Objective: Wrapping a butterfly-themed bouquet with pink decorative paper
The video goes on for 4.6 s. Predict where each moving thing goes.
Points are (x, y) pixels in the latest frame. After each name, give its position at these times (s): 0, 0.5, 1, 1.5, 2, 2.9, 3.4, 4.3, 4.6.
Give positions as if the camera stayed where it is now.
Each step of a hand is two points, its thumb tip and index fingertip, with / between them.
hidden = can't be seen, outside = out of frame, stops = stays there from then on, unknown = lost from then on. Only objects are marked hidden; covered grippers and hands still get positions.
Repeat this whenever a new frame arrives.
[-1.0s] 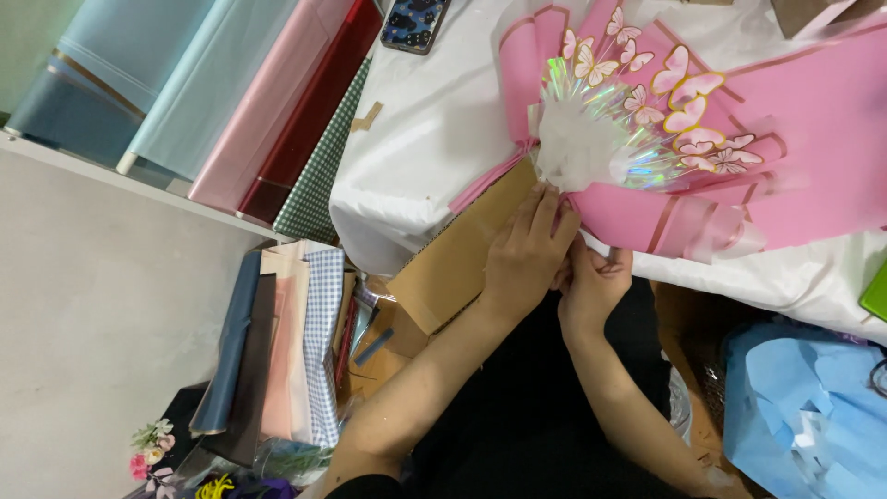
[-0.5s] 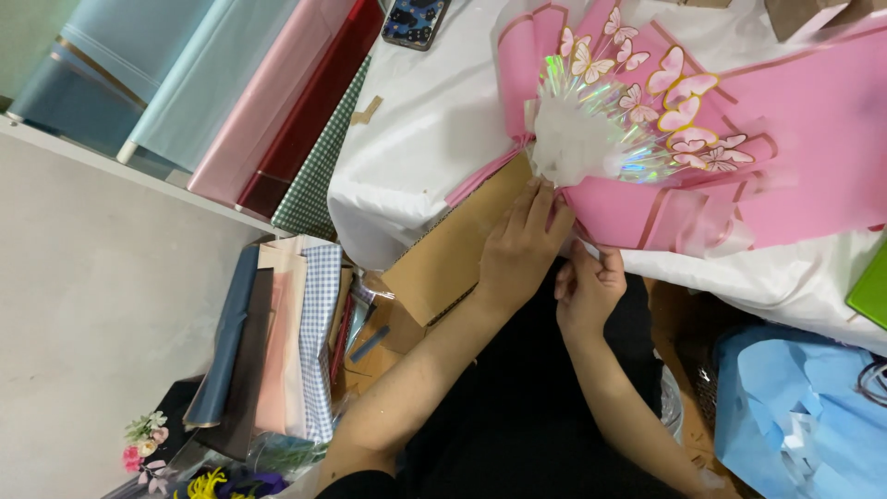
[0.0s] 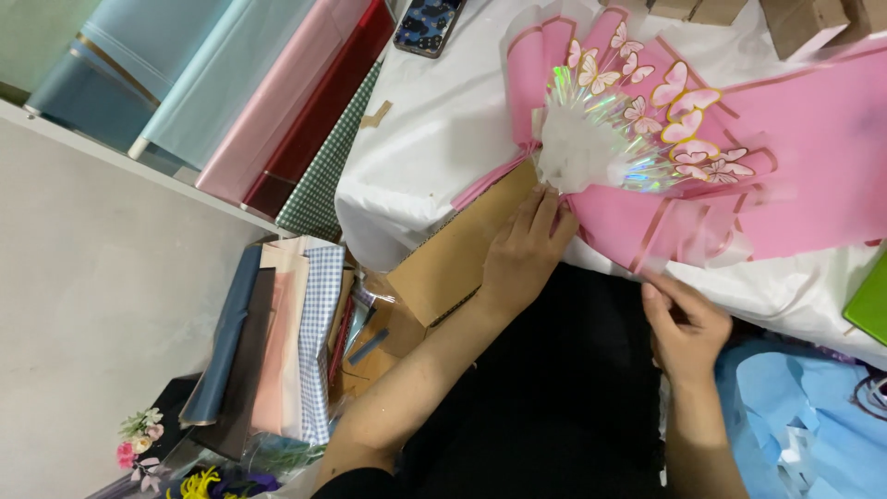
left hand: (552, 213)/(562, 209) (562, 210)/(561, 210) (560, 209)/(564, 206) (554, 209)/(560, 208) (560, 208)/(562, 209) (554, 236)/(565, 211) (551, 236)/(563, 213) (551, 233)/(558, 208) (544, 235)/(554, 214)
right hand: (649, 284)/(651, 271) (594, 262)/(601, 248) (627, 259)/(628, 258) (626, 326)/(620, 306) (665, 270)/(692, 251) (695, 280)/(677, 283) (628, 296)/(630, 297) (547, 270)/(563, 234) (534, 266)/(552, 234)

